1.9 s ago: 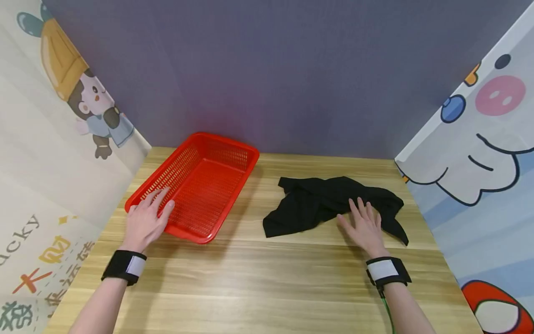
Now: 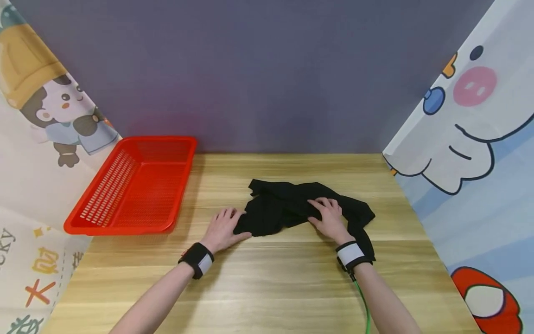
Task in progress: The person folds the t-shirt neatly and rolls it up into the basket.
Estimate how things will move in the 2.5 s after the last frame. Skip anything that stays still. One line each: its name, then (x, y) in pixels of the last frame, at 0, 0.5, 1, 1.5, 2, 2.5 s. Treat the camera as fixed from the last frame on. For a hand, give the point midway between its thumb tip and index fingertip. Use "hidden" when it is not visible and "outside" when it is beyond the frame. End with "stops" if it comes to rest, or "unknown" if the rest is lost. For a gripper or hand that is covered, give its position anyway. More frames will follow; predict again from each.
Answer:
black t-shirt: (296, 204) (281, 203) (270, 199) (279, 201) (279, 201) (283, 204)
left hand: (249, 225) (223, 202) (188, 171) (224, 199) (220, 224) (193, 197)
right hand: (314, 210) (331, 203) (343, 186) (352, 209) (346, 247) (369, 213)

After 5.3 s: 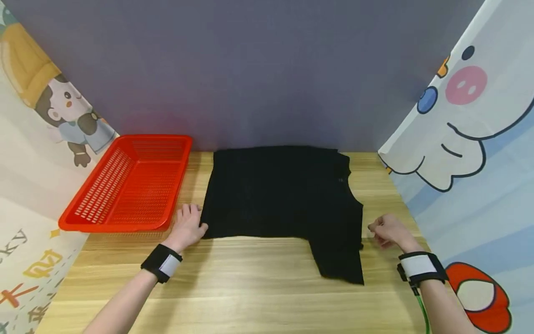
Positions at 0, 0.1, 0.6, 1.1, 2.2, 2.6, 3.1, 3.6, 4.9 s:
black t-shirt: (285, 196) (286, 202) (283, 216) (282, 219) (283, 220) (283, 220) (284, 220) (281, 220) (280, 210)
left hand: (202, 218) (208, 219) (212, 217) (210, 219) (206, 264) (205, 269) (206, 254) (208, 258) (189, 244)
right hand: (371, 232) (366, 231) (353, 225) (351, 228) (375, 266) (371, 270) (363, 261) (363, 265) (371, 248)

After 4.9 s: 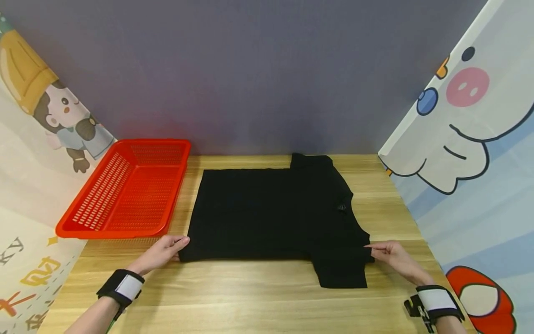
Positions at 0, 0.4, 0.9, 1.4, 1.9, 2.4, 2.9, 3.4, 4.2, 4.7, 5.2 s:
left hand: (188, 249) (191, 237) (195, 225) (197, 220) (210, 228) unknown
right hand: (370, 252) (368, 240) (366, 231) (364, 232) (361, 262) (344, 210) (338, 201) (366, 232) (363, 236) (340, 231) (344, 234)

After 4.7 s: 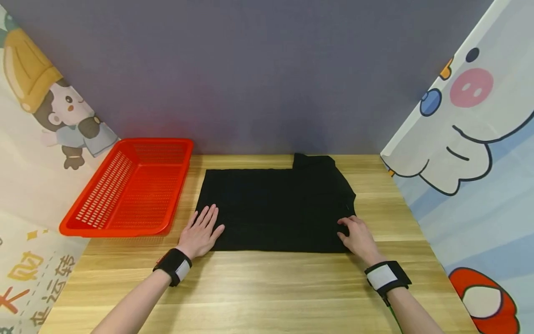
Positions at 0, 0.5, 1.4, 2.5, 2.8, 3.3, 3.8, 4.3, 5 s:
black t-shirt: (279, 209) (280, 212) (280, 224) stops
left hand: (220, 221) (220, 225) (219, 226) (210, 192) (209, 190) (208, 188) (212, 187) (210, 184) (209, 188)
right hand: (342, 231) (346, 235) (352, 248) (346, 191) (341, 189) (341, 185) (342, 181) (346, 177) (346, 176)

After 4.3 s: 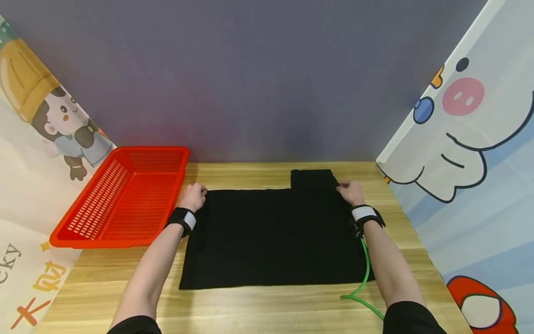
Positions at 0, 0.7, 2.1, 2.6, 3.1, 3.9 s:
left hand: (206, 192) (205, 196) (200, 218) (202, 221) (226, 219) (229, 219)
right hand: (342, 185) (343, 184) (355, 208) (357, 215) (346, 197) (337, 196)

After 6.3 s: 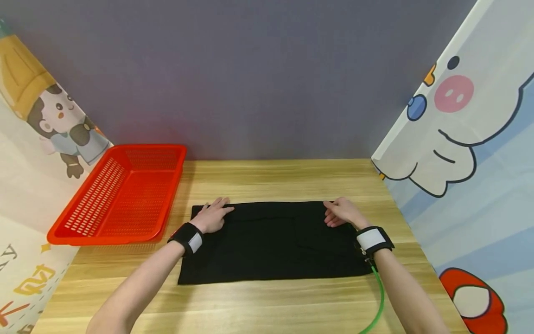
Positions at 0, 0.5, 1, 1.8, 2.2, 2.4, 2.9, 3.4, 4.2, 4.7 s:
black t-shirt: (275, 241) (274, 241) (274, 236) (274, 228) (273, 226) (272, 225) (271, 224) (269, 224) (266, 226) (264, 229)
left hand: (230, 214) (241, 228) (239, 221) (240, 219) (242, 215) (242, 214) (244, 217) (245, 220) (251, 226) (252, 231)
right hand: (328, 211) (319, 220) (314, 217) (312, 210) (309, 208) (307, 208) (304, 202) (301, 198) (294, 194) (290, 191)

